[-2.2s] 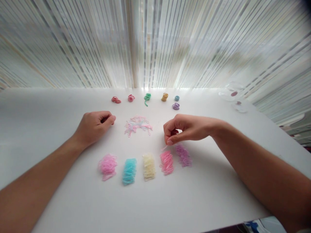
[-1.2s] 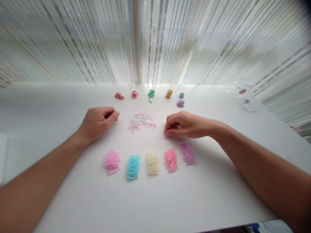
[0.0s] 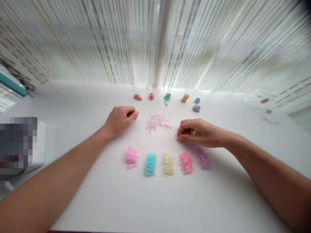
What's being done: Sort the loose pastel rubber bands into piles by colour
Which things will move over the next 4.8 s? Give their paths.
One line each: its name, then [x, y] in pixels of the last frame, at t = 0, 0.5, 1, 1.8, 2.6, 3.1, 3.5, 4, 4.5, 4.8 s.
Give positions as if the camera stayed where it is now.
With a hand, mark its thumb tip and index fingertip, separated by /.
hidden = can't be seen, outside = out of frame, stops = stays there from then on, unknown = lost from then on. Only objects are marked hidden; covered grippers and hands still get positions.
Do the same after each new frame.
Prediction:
light pink rubber band: [175, 138] [137, 148] [133, 151] hidden hidden hidden hidden hidden hidden hidden
purple rubber band: hidden hidden hidden hidden hidden hidden [171, 120] [173, 132] [173, 135] [173, 135]
right hand: [179, 139]/[180, 140] [140, 147]/[144, 151] [138, 150]/[137, 153] [171, 123]/[172, 124] [169, 121]/[168, 121] [170, 120]/[169, 122] [175, 119]/[175, 121] [178, 134]/[180, 136] [179, 138]/[177, 135] [178, 136]/[177, 136]

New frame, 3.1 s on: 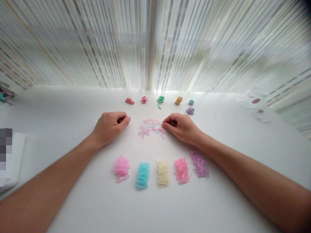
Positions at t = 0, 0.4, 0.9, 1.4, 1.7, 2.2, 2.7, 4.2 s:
purple rubber band: hidden [165, 124] [167, 138] [168, 141] stops
right hand: [164, 125]/[163, 127] [169, 123]/[169, 125] [172, 140]/[175, 141] [174, 143]/[172, 140] [172, 142]/[172, 141] stops

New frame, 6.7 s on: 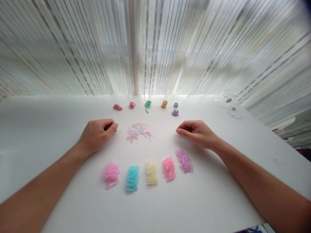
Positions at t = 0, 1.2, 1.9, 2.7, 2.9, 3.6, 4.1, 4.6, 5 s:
coral pink rubber band: hidden hidden hidden [152, 128] [157, 138] [168, 159] [167, 158] stops
right hand: [175, 133]/[178, 135] [156, 132]/[157, 132] [153, 132]/[153, 130] [154, 129]/[155, 130] [159, 138]/[161, 139] [169, 157]/[169, 161] [170, 158]/[168, 160] [168, 155]/[166, 156] [169, 156]/[167, 156]

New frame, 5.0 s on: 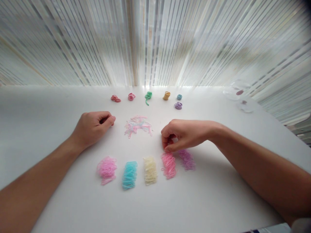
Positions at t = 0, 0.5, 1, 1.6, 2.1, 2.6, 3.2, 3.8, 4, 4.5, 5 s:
right hand: [170, 152]/[168, 152] [170, 151]/[169, 153] [171, 150]/[171, 151] [173, 153]/[172, 156] [165, 137]/[166, 138] [162, 119]/[163, 119] [164, 118]/[163, 119] [164, 119]/[163, 120] [163, 120]/[162, 121] [155, 128]/[154, 126] [152, 126]/[152, 128]

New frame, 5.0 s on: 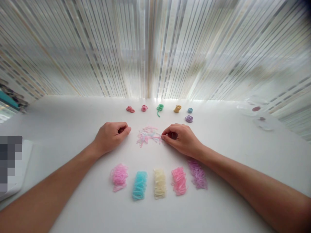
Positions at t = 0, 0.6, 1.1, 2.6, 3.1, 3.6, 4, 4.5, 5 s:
purple rubber band: hidden [163, 134] [163, 134] [197, 163] [197, 163] hidden hidden hidden hidden
right hand: [163, 136]/[163, 139] [168, 135]/[168, 136] [168, 134]/[167, 136] [201, 162]/[205, 166] [202, 163]/[202, 167] [204, 151]/[207, 155] [208, 133]/[208, 136] [205, 125]/[206, 129] [168, 120]/[171, 123]

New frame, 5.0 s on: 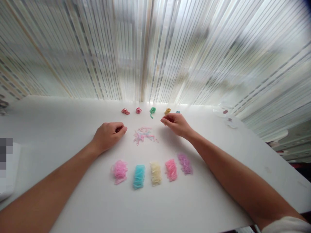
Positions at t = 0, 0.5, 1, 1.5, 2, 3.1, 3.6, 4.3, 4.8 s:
right hand: [161, 121]/[163, 124] [157, 131]/[154, 128] [153, 131]/[151, 131] [155, 129]/[156, 131] [156, 130]/[156, 132] [162, 127]/[160, 128] [157, 131]/[157, 132] stops

